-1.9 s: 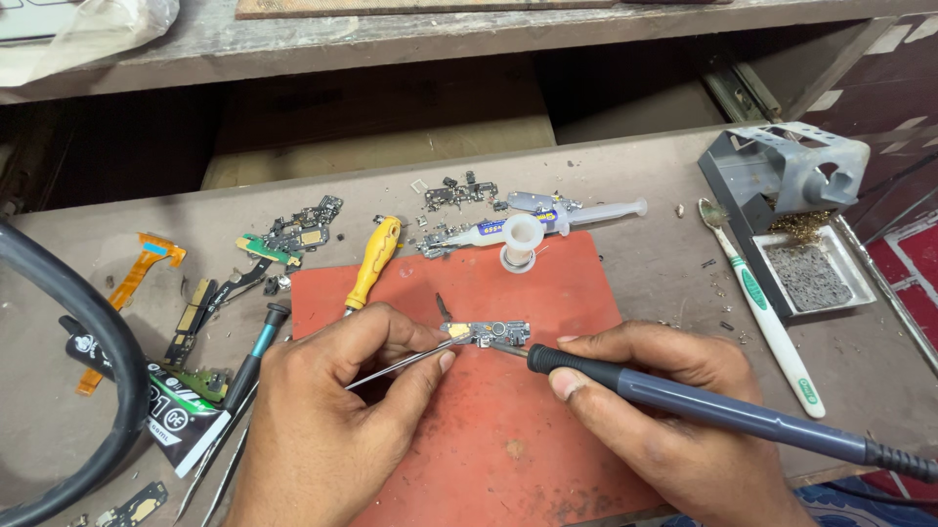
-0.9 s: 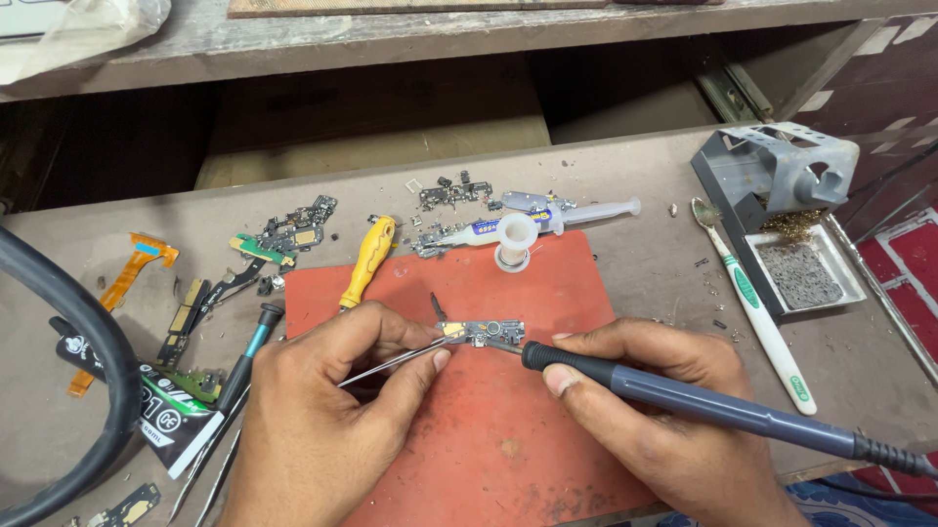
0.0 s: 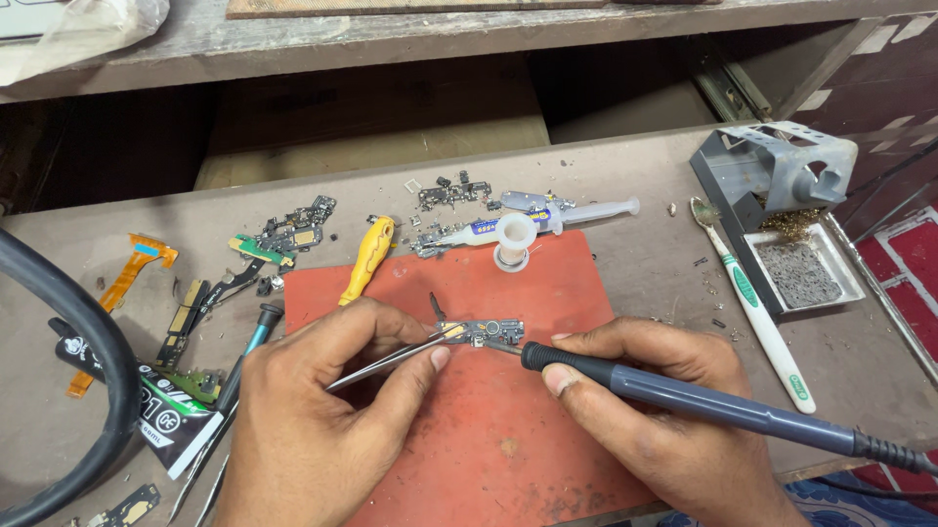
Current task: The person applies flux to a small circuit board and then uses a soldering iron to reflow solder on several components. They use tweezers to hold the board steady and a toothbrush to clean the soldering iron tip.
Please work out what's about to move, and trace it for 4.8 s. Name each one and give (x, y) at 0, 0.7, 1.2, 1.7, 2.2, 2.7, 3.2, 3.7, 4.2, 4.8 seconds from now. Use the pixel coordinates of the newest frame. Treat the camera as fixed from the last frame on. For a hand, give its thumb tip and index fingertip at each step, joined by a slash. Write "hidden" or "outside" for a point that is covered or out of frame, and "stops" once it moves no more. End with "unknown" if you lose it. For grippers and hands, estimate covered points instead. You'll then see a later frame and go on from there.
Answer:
metal tweezers: (393, 360) (405, 357) (395, 339) (408, 383) (421, 333) (418, 328) (418, 340) stops
left hand: (432, 355)/(417, 354) (436, 370)/(436, 352) (436, 347)/(433, 334) (416, 399)/(410, 387) (410, 354)/(417, 326) (414, 343)/(414, 317) (411, 356)/(414, 328) (412, 355)/(415, 327) (411, 358)/(414, 327) (413, 359)/(413, 335)

